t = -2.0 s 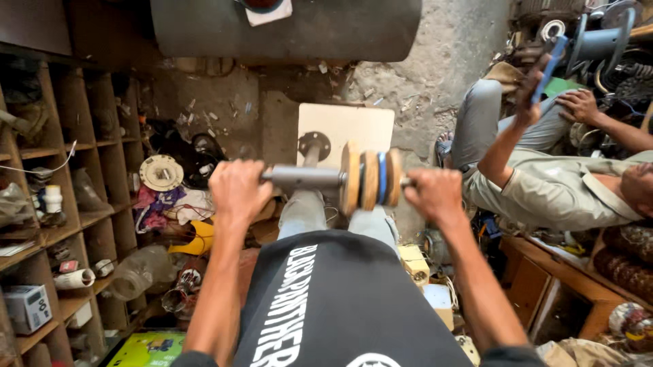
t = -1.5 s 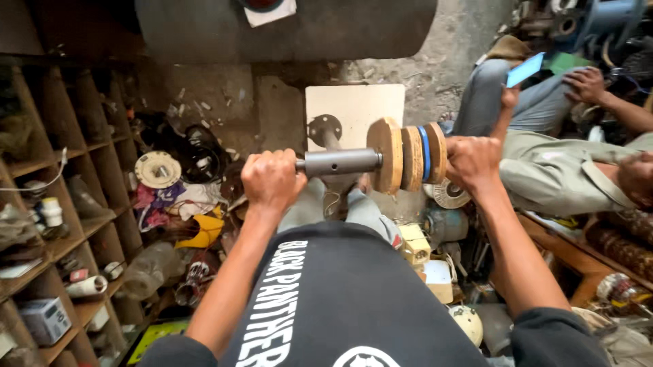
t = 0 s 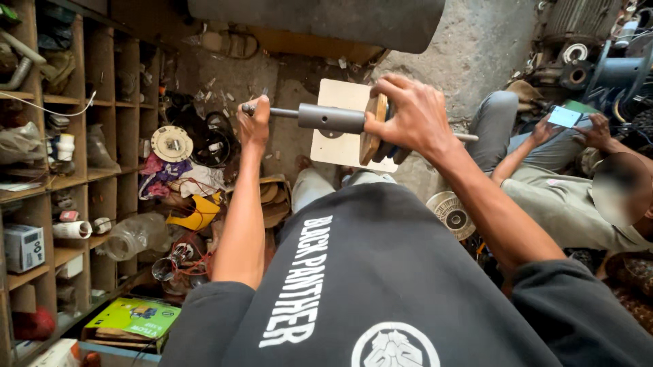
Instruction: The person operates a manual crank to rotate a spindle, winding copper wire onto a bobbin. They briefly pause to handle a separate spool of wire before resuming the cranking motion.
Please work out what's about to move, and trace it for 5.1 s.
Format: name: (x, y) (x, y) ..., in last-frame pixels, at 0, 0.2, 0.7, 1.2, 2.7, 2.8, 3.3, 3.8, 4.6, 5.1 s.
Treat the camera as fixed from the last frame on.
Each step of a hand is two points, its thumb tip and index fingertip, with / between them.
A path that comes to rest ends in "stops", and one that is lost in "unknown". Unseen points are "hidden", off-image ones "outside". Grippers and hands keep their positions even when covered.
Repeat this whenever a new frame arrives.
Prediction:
hand-crank coil winder with wooden bobbin: (365, 122) (364, 120) (362, 119) (363, 123) (382, 120) (384, 128) (387, 123) (370, 121) (371, 92) (371, 92)
left hand: (264, 97)/(264, 108) (259, 96)/(255, 111) (258, 91)/(254, 111) (258, 94)/(254, 108) (244, 98)/(263, 100) (221, 116)/(251, 103) (251, 118)/(273, 131) (245, 105)/(262, 99) (241, 11)/(255, 19) outside
right hand: (369, 119)/(378, 96) (367, 118)/(374, 94) (369, 112)/(374, 91) (369, 94)/(372, 88) (489, 181)/(487, 174) (489, 184)/(488, 177) (415, 149)/(439, 126) (363, 151)/(421, 112) outside outside

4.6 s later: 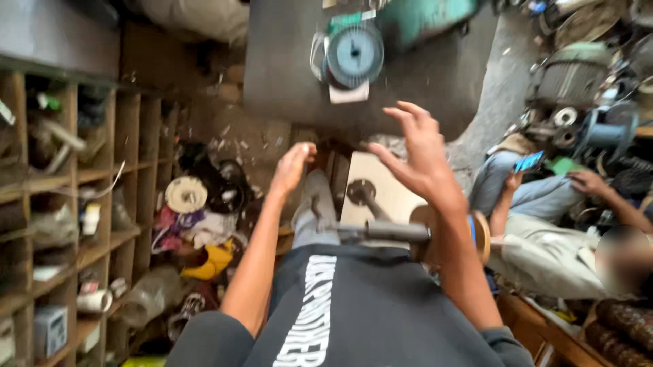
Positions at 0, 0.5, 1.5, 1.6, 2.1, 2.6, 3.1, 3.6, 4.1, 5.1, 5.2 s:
blue spool of copper wire: (353, 56) (364, 81) (385, 198) (386, 212) (378, 275) (370, 285) (368, 272) (363, 243) (358, 251) (365, 255) (365, 256)
left hand: (306, 143)/(314, 143) (324, 70)/(326, 75) (340, 177)/(360, 128) (347, 217)/(367, 149) outside/(367, 344) outside/(365, 356) outside/(362, 340) (336, 353)/(329, 319) outside/(323, 341) (353, 361)/(340, 323) (354, 355)/(345, 322)
right hand: (380, 145)/(395, 106) (338, 62)/(354, 6) (362, 205)/(419, 159) (365, 237)/(424, 188) outside outside outside outside (436, 308)/(434, 309) outside outside

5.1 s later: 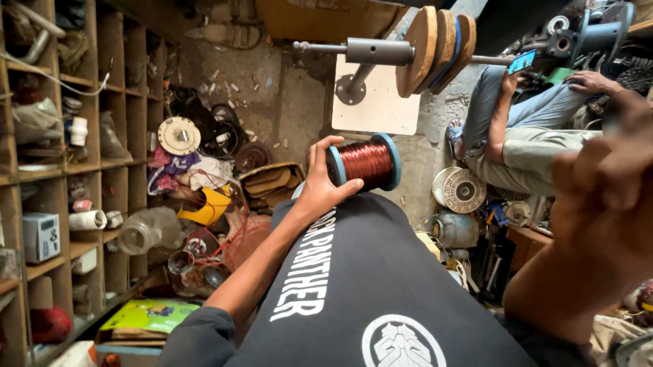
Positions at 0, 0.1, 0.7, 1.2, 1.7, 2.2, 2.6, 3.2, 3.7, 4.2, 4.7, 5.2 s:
blue spool of copper wire: (364, 164) (366, 166) (349, 164) (354, 171) (374, 166) (370, 140) (365, 137) hidden hidden hidden hidden hidden
left hand: (361, 184)/(338, 138) (361, 184)/(345, 139) (343, 189)/(353, 148) (349, 192)/(363, 156) (369, 191)/(386, 162) (364, 156)/(380, 139) (364, 147)/(374, 130) (364, 131)/(362, 119) (366, 125)/(363, 117) (365, 133)/(361, 131) (362, 150)/(359, 145) (330, 149)/(326, 144)
right hand: outside/(624, 220) outside/(616, 238) (502, 237)/(497, 232) (457, 202)/(458, 202) (440, 177)/(443, 179) (413, 151)/(415, 150) (402, 140)/(406, 137) (386, 150)/(391, 148) (376, 143)/(380, 142) (400, 137)/(401, 133) (396, 169)/(395, 164) (370, 164)/(369, 155)

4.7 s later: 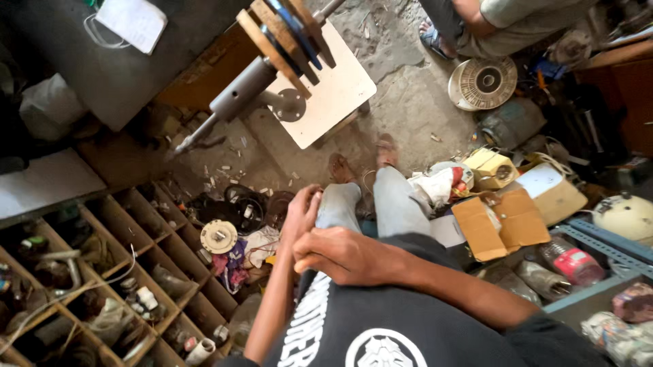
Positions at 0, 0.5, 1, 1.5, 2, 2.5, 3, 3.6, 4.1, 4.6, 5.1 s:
left hand: (318, 195)/(317, 188) (297, 207)/(294, 200) (306, 207)/(304, 199) (320, 174)/(336, 155) (364, 64)/(374, 51) (346, 68)/(353, 59) (346, 89)/(348, 80) (366, 70)/(371, 67) (369, 61)/(372, 53) (364, 61)/(369, 58) (363, 69)/(366, 64)
right hand: (303, 267)/(302, 257) (287, 264)/(282, 254) (286, 256)/(288, 246) (328, 183)/(329, 175) (391, 24)/(394, 15) (361, 55)/(343, 44) (388, 44)/(369, 50) outside outside (346, 16)/(342, 20) (356, 32)/(354, 36)

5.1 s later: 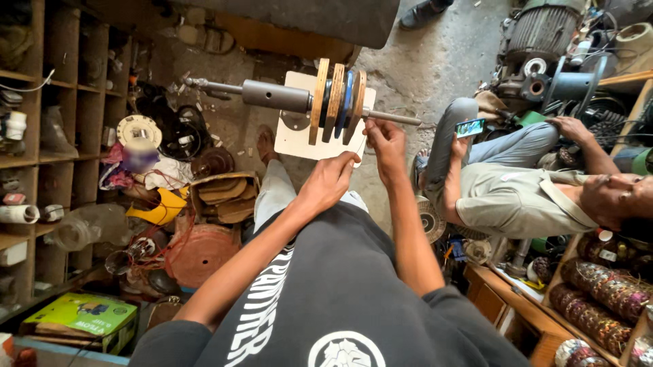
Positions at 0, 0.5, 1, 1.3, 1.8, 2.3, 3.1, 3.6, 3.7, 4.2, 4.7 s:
left hand: (353, 163)/(357, 160) (349, 163)/(355, 159) (350, 168)/(357, 163) (355, 168)/(360, 163) (354, 167)/(361, 163) (355, 170)/(361, 167) (356, 174)/(356, 173) stops
right hand: (370, 126)/(367, 125) (374, 121)/(370, 126) (370, 139)/(373, 119) (373, 146)/(366, 129) (376, 123)/(381, 117) (369, 125)/(374, 126) (369, 126)/(369, 126) (374, 128)/(371, 127) (373, 127)/(372, 130) (380, 131)/(367, 132) (368, 128)/(369, 132)

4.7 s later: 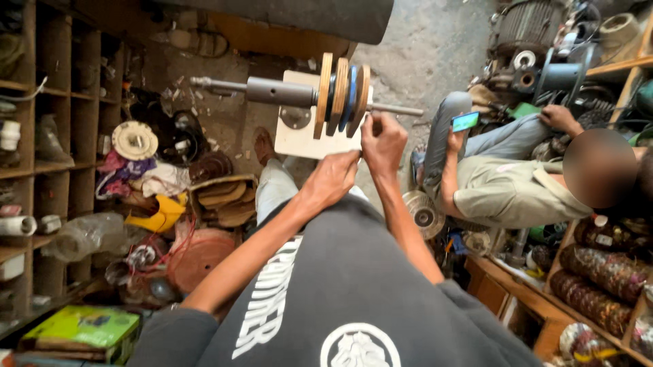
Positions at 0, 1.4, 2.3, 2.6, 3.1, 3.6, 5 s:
hand-crank coil winder with wooden bobbin: (322, 97) (325, 111) (328, 102) (324, 104) (325, 101) (325, 102) (325, 117)
left hand: (355, 163)/(359, 161) (382, 70)/(383, 57) (376, 108)/(391, 87) (367, 114)/(387, 95) (359, 109)/(382, 94) (356, 111)/(379, 98) (358, 98)/(385, 81)
right hand: (370, 119)/(371, 123) (374, 139)/(371, 123) (345, 130)/(336, 123) (346, 143)/(346, 124) (358, 153)/(359, 137) (350, 155)/(359, 131) (345, 160)/(349, 137)

